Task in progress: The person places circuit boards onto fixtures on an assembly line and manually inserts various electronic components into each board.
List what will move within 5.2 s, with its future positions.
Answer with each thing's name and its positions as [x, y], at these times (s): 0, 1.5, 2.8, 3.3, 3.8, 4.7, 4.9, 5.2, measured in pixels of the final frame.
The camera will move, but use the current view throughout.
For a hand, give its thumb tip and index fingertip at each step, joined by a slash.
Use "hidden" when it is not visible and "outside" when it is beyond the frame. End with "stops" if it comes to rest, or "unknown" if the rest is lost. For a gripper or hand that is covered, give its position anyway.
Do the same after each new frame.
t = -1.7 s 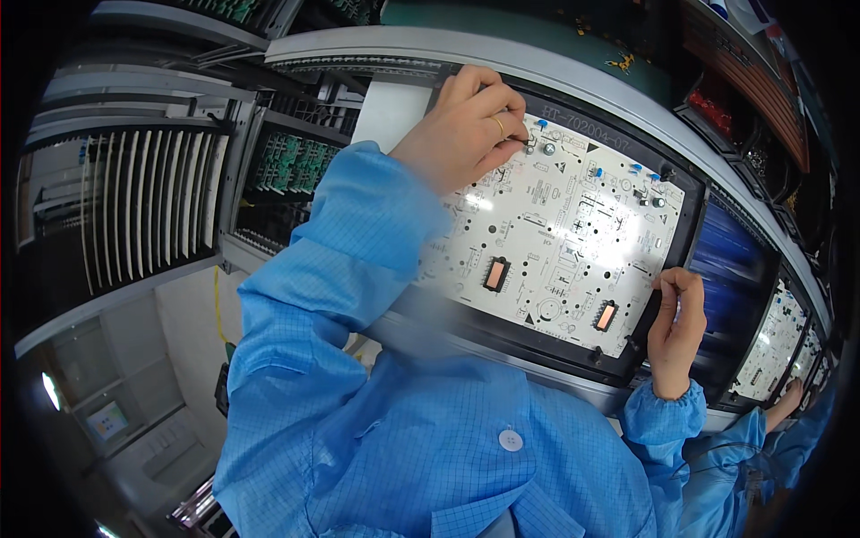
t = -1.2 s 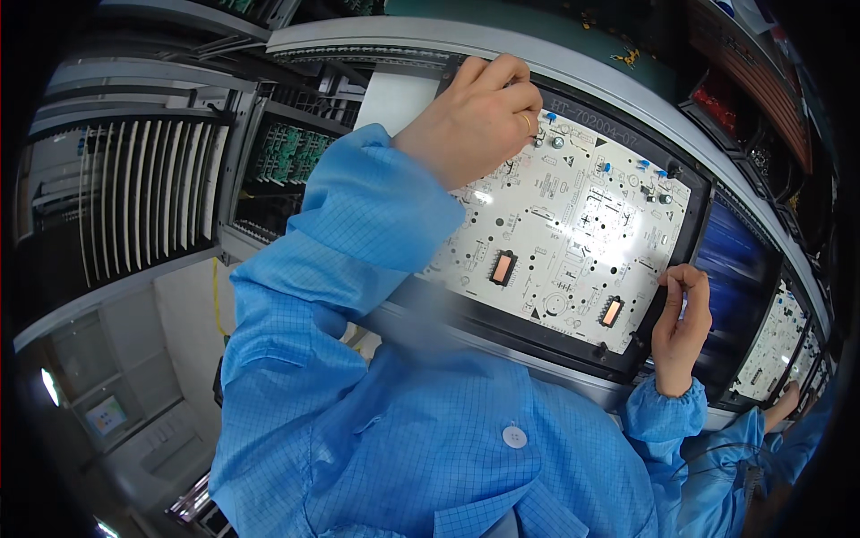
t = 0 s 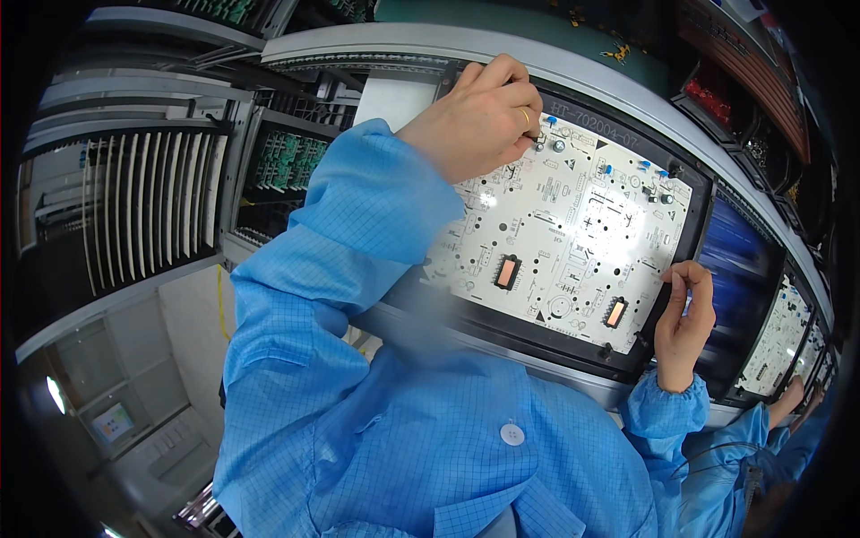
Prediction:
black board fixture: [554, 219] [554, 219] [554, 219] [600, 244] [567, 240] stops
white circuit board: [558, 225] [558, 225] [558, 225] [604, 245] [571, 241] stops
left hand: [522, 146]/[531, 135] [448, 158]/[478, 127] [448, 159]/[467, 140] [495, 212]/[500, 176] [370, 168]/[367, 145] [603, 298]/[612, 299] [604, 299]/[612, 295] [600, 306]/[613, 298]
right hand: [682, 277]/[679, 271] [609, 237]/[615, 221] [641, 235]/[644, 221] [714, 97]/[709, 80] [709, 89]/[703, 78] [619, 291]/[617, 254] [614, 293]/[612, 260] [615, 300]/[602, 264]

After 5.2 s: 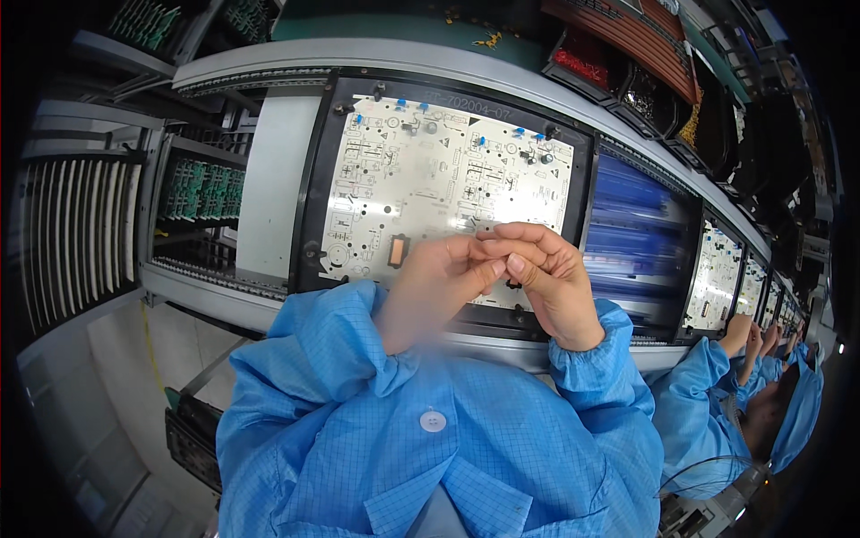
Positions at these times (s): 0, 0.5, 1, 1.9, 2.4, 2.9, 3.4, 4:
small red component: hidden hidden [533, 239] [566, 238] hidden hidden hidden hidden
left hand: [501, 266]/[513, 259] [497, 262]/[504, 265] [493, 265]/[500, 265] [445, 234]/[490, 232] [453, 235]/[495, 236] [474, 263]/[498, 268] [483, 268]/[491, 259] [482, 271]/[486, 267]
right hand: [513, 256]/[495, 227] [513, 251]/[499, 243] [539, 251]/[535, 245] [568, 250]/[571, 244] [487, 279]/[487, 269] [532, 248]/[521, 243] [534, 245]/[508, 236] [507, 255]/[476, 248]

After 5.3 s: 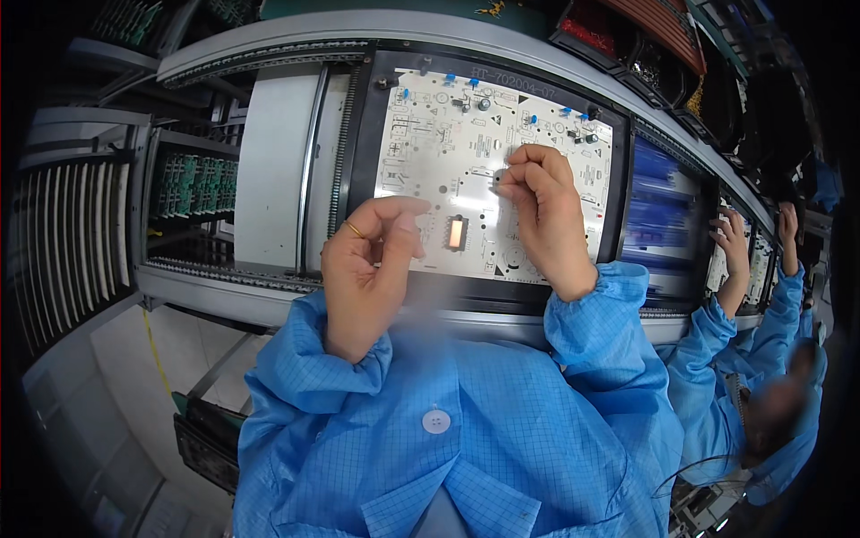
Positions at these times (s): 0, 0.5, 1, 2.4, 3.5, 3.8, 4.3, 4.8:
white circuit board: [494, 179] [505, 184] [493, 186] [512, 186] stops
small yellow component: hidden hidden hidden hidden [564, 143] [566, 146] [573, 152] [581, 159]
small yellow component: hidden hidden hidden [518, 226] [554, 232] stops
left hand: [409, 219]/[422, 212] [374, 218]/[387, 208] [337, 202]/[331, 172] [512, 203]/[540, 200] [431, 123]/[436, 117] [431, 121]/[434, 116] [440, 121]/[440, 119] [445, 120]/[447, 116]
right hand: [511, 190]/[508, 183] [533, 199]/[526, 173] [672, 78]/[677, 72] [563, 191]/[544, 184] [581, 152]/[569, 141] [578, 150]/[574, 132] [585, 186]/[585, 173] [563, 237]/[556, 226]

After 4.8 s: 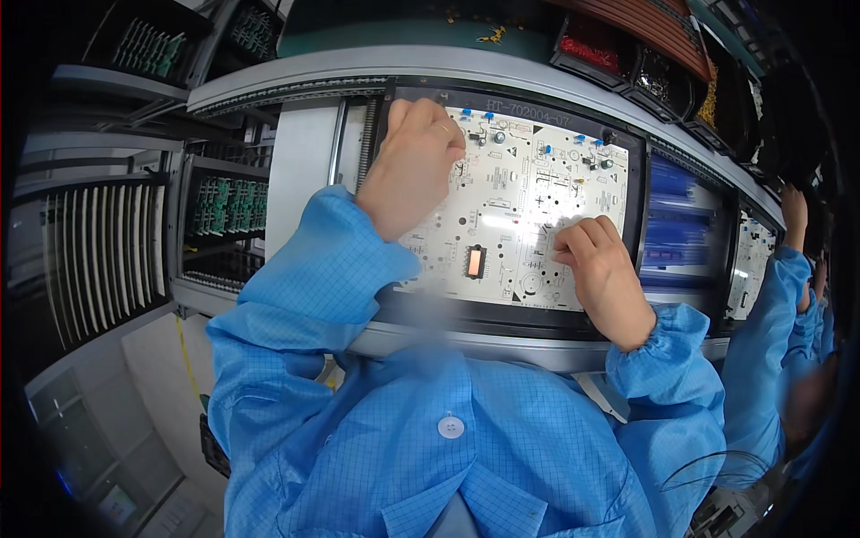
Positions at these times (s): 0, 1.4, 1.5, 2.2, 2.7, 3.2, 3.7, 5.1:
small yellow component: [555, 253] hidden hidden hidden hidden [582, 204] [582, 204] hidden
small yellow component: hidden [441, 35] [437, 37] [425, 146] [460, 182] [465, 179] [466, 180] hidden
left hand: [457, 151]/[458, 147] [431, 37]/[437, 28] [427, 40]/[433, 29] [418, 151]/[424, 139] [447, 196]/[451, 186] [455, 186]/[457, 173] [454, 186]/[458, 174] [266, 479]/[274, 493]
right hand: [573, 258]/[566, 247] [590, 204]/[606, 190] [590, 204]/[607, 190] [600, 203]/[616, 194] [592, 205]/[608, 198] [638, 236]/[662, 225] [662, 266]/[676, 257] [454, 350]/[434, 341]

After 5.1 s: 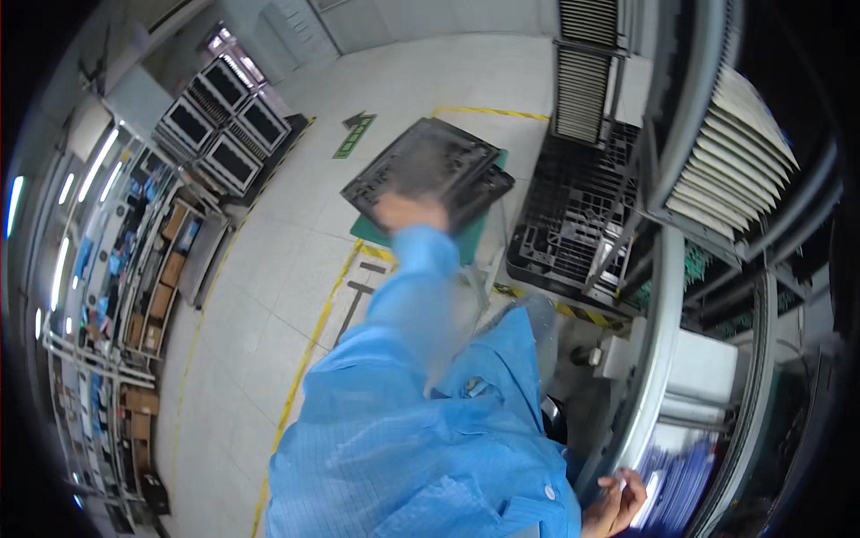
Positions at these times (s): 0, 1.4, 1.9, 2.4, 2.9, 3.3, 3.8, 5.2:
black board fixture: [422, 172] [669, 442] [682, 461] [682, 469] stops
white circuit board: [755, 114] [755, 114] [755, 114] [751, 106] [794, 286] [674, 495] [674, 481] [691, 463]
left hand: [425, 206]/[399, 205] [710, 336]/[700, 348] [743, 347]/[746, 330] [724, 113]/[719, 96] [773, 365]/[796, 317] [729, 316]/[736, 309] unknown
right hand: [614, 487]/[627, 476] [666, 530]/[674, 516] outside [767, 330]/[769, 315] [804, 347]/[799, 317] outside outside/[665, 528] outside

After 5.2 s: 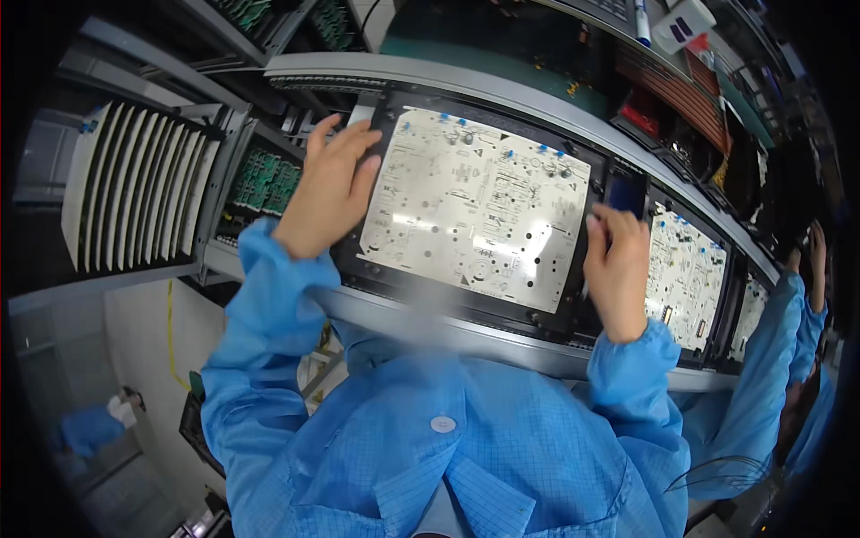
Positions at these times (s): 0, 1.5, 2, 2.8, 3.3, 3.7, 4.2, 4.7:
left hand: [373, 157]/[379, 132] [397, 116]/[405, 104] [383, 186]/[401, 169] [383, 272]/[389, 256] [369, 282]/[385, 276] [427, 62]/[425, 49] [436, 21]/[437, 13] [438, 266]/[448, 248]
right hand: [597, 221]/[602, 206] [598, 179]/[599, 174] [584, 301]/[586, 298] [564, 336]/[562, 323] [576, 77]/[569, 57] [562, 12]/outside [564, 55]/[556, 38] [595, 303]/[604, 273]

